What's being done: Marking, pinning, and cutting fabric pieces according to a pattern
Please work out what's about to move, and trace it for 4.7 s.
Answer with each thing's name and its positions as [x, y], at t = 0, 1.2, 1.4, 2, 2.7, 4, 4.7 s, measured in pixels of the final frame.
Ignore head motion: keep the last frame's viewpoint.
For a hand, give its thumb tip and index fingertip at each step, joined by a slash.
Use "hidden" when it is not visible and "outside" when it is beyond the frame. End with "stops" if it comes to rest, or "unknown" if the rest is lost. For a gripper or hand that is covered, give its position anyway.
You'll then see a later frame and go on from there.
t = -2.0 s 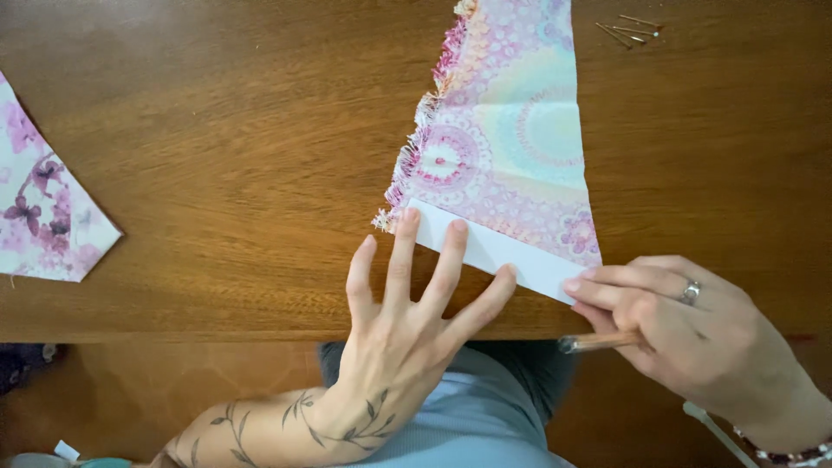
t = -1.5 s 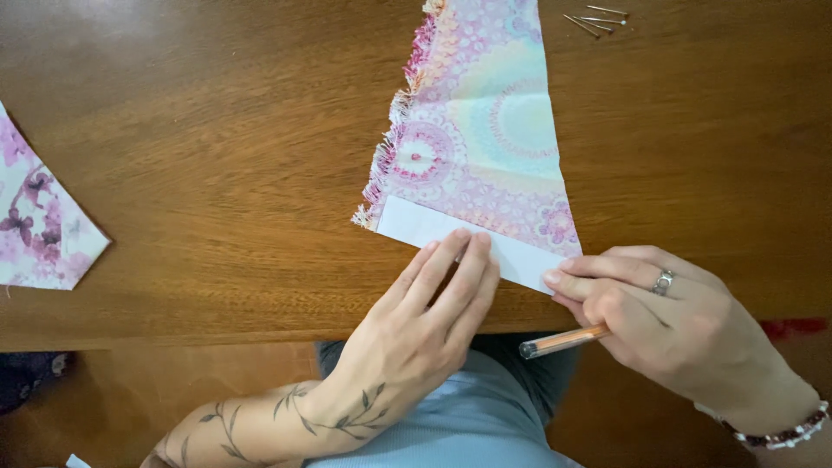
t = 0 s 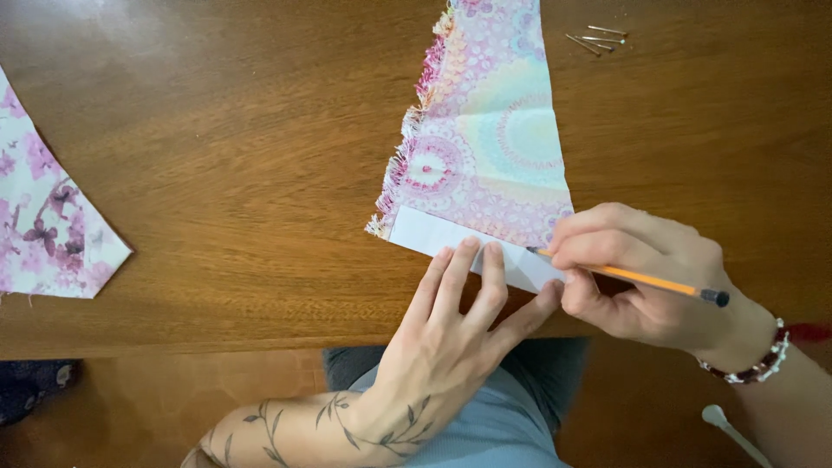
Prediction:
white paper pattern strip: [478, 251] [490, 257] [491, 259] [495, 260] [501, 258] [739, 105] [739, 105]
orange pen: [630, 276] [678, 311] [682, 320] [716, 339] [598, 233] outside [802, 68]
left hand: [516, 321]/[558, 284] [513, 322]/[564, 286] [512, 318]/[559, 285] [510, 323]/[565, 287] [541, 392]/[559, 369] [534, 376]/[539, 361] [416, 421]/[479, 310]
right hand: [567, 263]/[557, 264] [618, 289]/[611, 286] [626, 293]/[619, 293] [645, 308]/[635, 303] [553, 300]/[585, 249] [828, 100]/outside outside

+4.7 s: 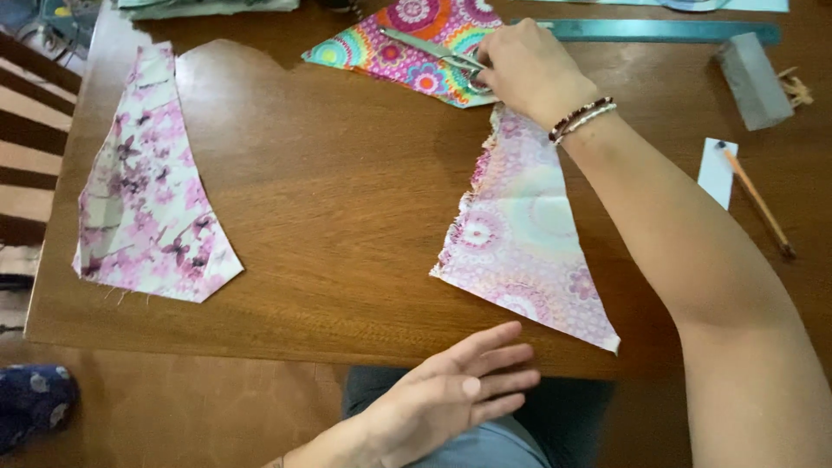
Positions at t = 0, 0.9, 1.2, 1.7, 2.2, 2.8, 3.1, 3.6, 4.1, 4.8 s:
metal scissors: [449, 56] [687, 294] [594, 373] [519, 338] [507, 330] [517, 335] [518, 338] [517, 342] stops
pastel mandala fabric piece with frayed edge: [520, 234] [489, 202] [467, 179] [459, 196] [460, 202] [460, 203] [457, 203] [457, 205] [457, 206] [468, 220]
left hand: [479, 387]/[519, 330] [467, 278]/[467, 248] [447, 251]/[450, 214] [452, 275]/[439, 217] [445, 278]/[439, 217] [446, 279]/[437, 217] [442, 278]/[436, 218] [437, 281]/[432, 221] [436, 283]/[430, 220] [437, 287]/[438, 234]
right hand: [476, 78]/[482, 70] [635, 349]/[655, 343] [617, 436]/[595, 428] [554, 421]/[558, 392] [538, 411]/[553, 392] [524, 429]/[562, 395] [529, 423]/[562, 399] [523, 427]/[561, 401] [523, 421]/[569, 404] [535, 458]/[557, 400]

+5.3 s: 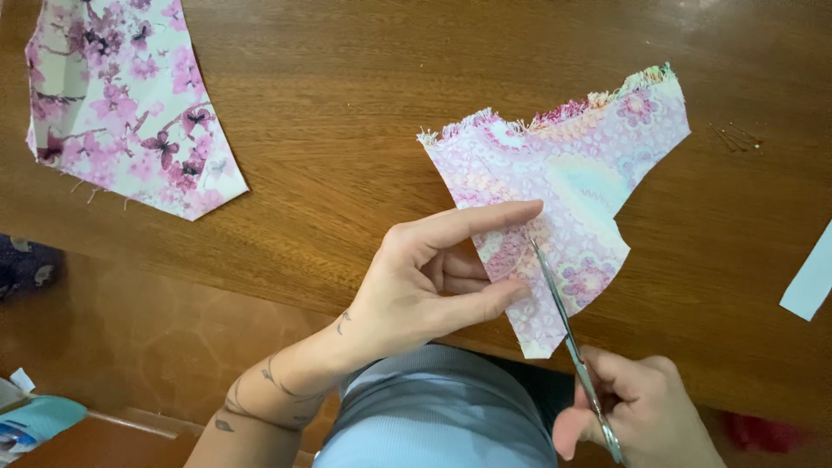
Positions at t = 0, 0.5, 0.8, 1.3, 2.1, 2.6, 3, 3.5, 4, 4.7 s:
metal scissors: [573, 350] [570, 351] [570, 357] [576, 360] [571, 354] [571, 361] [584, 380] [591, 372] [583, 365] [580, 364]
pastel mandala fabric piece with frayed edge: [558, 192] [555, 194] [551, 186] [563, 200] [559, 195] [551, 208] [549, 230] [572, 232] stops
left hand: [524, 294]/[539, 210] [519, 295]/[531, 212] [493, 253]/[498, 180] [515, 294]/[532, 211] [517, 299]/[530, 212] [501, 290]/[517, 195] [487, 289]/[533, 243] [518, 292]/[580, 254] [504, 281]/[564, 244] [501, 283]/[558, 243]
right hand: [547, 438]/[593, 415] [542, 425]/[594, 419] [546, 430]/[605, 423] [584, 443]/[569, 409] [528, 436]/[580, 413] [544, 435]/[584, 419] [585, 441]/[631, 431] [597, 452]/[618, 424] [575, 446]/[633, 415] [560, 437]/[613, 433]

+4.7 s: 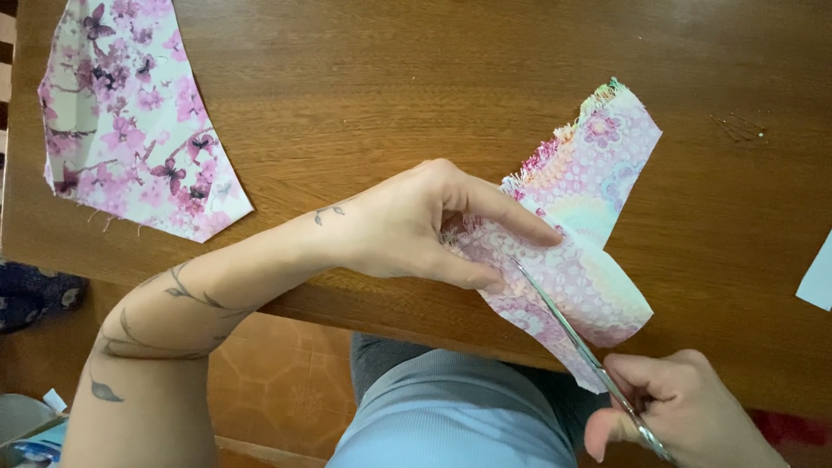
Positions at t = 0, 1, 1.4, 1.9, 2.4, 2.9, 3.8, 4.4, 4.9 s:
metal scissors: [593, 363] [573, 352] [569, 349] [570, 350] [597, 358] [735, 327] [731, 383] [715, 387] [691, 398]
pastel mandala fabric piece with frayed edge: [572, 226] [584, 232] [585, 229] [584, 231] [592, 212] [490, 129] stops
narrow pastel pink fabric strip: hidden hidden hidden hidden [508, 311] [367, 210] [677, 289] [657, 304] [617, 278]
left hand: [501, 286]/[555, 243] [510, 319]/[567, 269] [509, 318]/[567, 268] [508, 319]/[567, 267] [486, 291]/[558, 224] [332, 186]/[357, 116] [811, 274]/[807, 287] [771, 311]/[744, 332] [710, 238]/[726, 282]
right hand: [576, 438]/[630, 432] [561, 437]/[623, 400] [552, 426]/[618, 406] [554, 426]/[622, 401] [630, 445]/[636, 427] [708, 333]/[680, 390] outside/[722, 445] outside/[703, 433] [690, 460]/[687, 460]

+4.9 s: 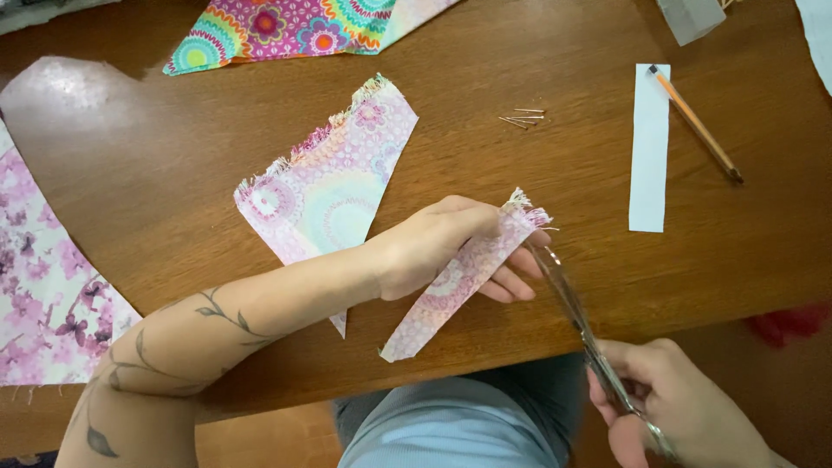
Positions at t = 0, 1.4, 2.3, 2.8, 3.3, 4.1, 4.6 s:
metal scissors: [594, 351] [595, 333] [590, 331] [587, 331] [587, 329] [582, 326] [680, 296]
narrow pastel pink fabric strip: [462, 279] [474, 280] [477, 293] [474, 294] [473, 291] [468, 287] [487, 274]
left hand: [506, 223]/[546, 249] [528, 244]/[546, 270] [532, 270]/[552, 290] [533, 268]/[549, 293] [531, 266]/[545, 297] [529, 266]/[540, 292] [516, 212]/[547, 222]
right hand: [612, 407]/[607, 409] [553, 414]/[640, 388] [575, 437]/[613, 386] [587, 417]/[613, 385] [576, 415]/[621, 387] [558, 400]/[623, 387] [663, 353]/[599, 351]

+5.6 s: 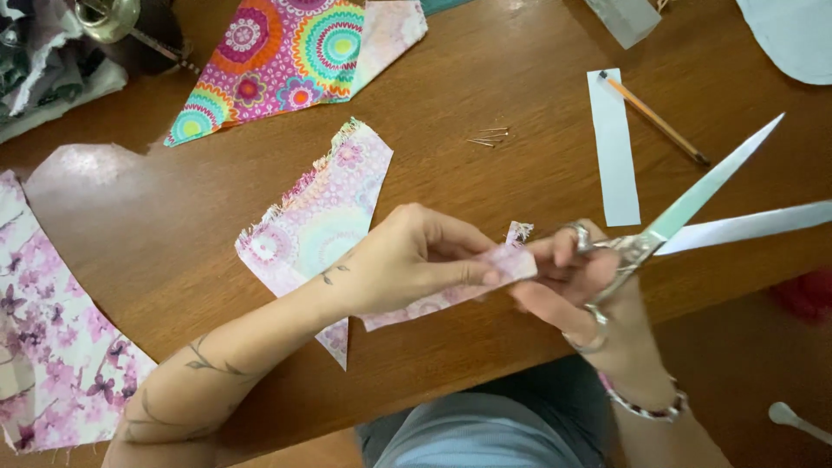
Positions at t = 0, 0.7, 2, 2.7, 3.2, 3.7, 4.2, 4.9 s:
metal scissors: [643, 243] [572, 332] [568, 331] [563, 329] [564, 326] [621, 247] [659, 202] [653, 169]
narrow pastel pink fabric strip: [449, 294] [448, 314] [455, 314] [452, 308] [449, 312] [405, 310] stops
left hand: [497, 281]/[504, 272] [501, 285]/[514, 287] [501, 285]/[512, 290] [497, 273]/[499, 299] [498, 275]/[494, 302] [458, 266]/[456, 266] [516, 272]/[522, 214] [494, 184]/[492, 195]
right hand: [522, 295]/[560, 269] [558, 445]/[597, 383] [562, 421]/[605, 383] [556, 419]/[598, 381] [540, 402]/[605, 383] [597, 301]/[643, 290] [628, 255]/[685, 245] [686, 218]/[695, 198]

